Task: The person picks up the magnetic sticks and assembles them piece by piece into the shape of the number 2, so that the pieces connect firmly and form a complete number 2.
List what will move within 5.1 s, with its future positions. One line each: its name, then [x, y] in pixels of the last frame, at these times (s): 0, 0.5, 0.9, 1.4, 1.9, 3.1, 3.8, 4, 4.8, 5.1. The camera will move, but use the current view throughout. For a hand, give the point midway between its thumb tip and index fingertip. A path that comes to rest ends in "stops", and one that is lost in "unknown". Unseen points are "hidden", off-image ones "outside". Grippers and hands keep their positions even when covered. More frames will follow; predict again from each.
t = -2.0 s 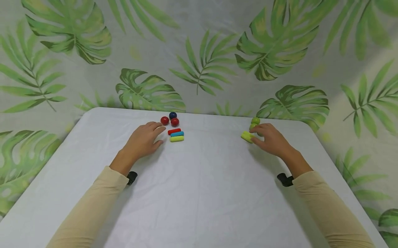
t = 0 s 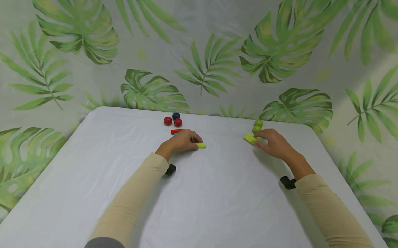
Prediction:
yellow-green magnetic stick: [200, 145] [209, 144] [211, 144] stops
green magnetic ball: [265, 133] [265, 133] [265, 133] [265, 133] [265, 133] [268, 136] [255, 136] [245, 137] [227, 143] [226, 142]
left hand: [203, 145] [212, 144] [215, 144] stops
right hand: [257, 140] [266, 135] [272, 132] [270, 131] [267, 132] [267, 135] [255, 136] [245, 138] [228, 142] [227, 141]

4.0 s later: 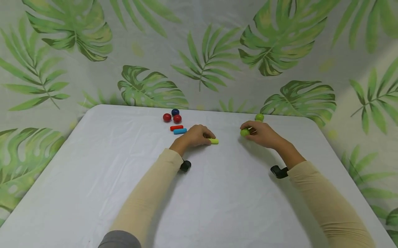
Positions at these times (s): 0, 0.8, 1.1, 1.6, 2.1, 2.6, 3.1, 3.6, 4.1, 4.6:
green magnetic ball: [245, 133] [227, 139] stops
left hand: [215, 141] [216, 140] [216, 140] [215, 139] [215, 138] [217, 137] [218, 137] [218, 136] [213, 133] [184, 132]
right hand: [245, 134] [228, 138] stops

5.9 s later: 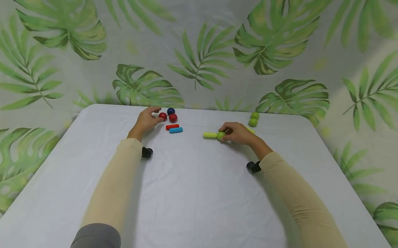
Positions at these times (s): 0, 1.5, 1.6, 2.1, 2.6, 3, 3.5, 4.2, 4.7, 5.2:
red magnetic ball: [162, 116] [159, 119] [158, 119] [155, 119] [154, 123] [169, 134] [182, 138] [193, 134] stops
left hand: [165, 113] [164, 117] [163, 118] [160, 118] [159, 122] [174, 135] [186, 139] [197, 134] [199, 134] [200, 134]

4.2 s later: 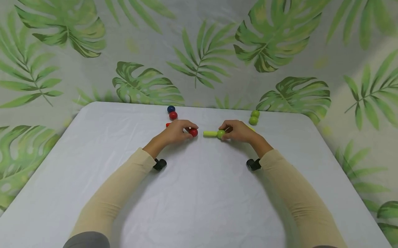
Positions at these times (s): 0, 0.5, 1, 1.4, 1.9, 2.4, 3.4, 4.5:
right hand: [223, 134] [223, 134] [223, 134] [222, 134] [223, 134] [223, 134] [226, 132] [263, 131]

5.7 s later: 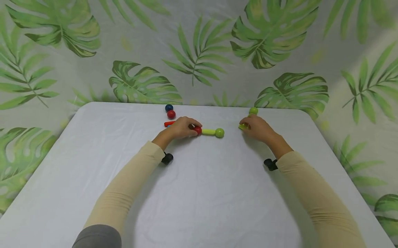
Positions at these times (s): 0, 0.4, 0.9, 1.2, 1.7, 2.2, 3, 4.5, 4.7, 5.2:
yellow-green magnetic stick: [243, 127] [241, 129] [241, 130] [242, 135] [249, 139] [241, 142] [228, 143] [221, 141] stops
left hand: [202, 130] [202, 130] [202, 130] [202, 130] [202, 130] [202, 130] [202, 130] [202, 130] [204, 130] [219, 130]
right hand: [244, 128] [243, 128] [242, 130] [242, 133] [248, 136] [240, 139] [229, 139] [224, 134] [225, 134] [226, 138]

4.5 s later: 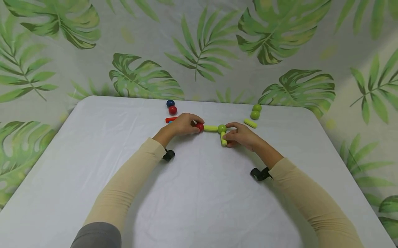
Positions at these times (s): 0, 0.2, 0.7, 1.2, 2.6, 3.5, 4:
left hand: [204, 127] [206, 127] [222, 127] [227, 128] stops
right hand: [227, 132] [228, 132] [229, 135] [230, 135] [265, 116] [257, 116] [257, 117]

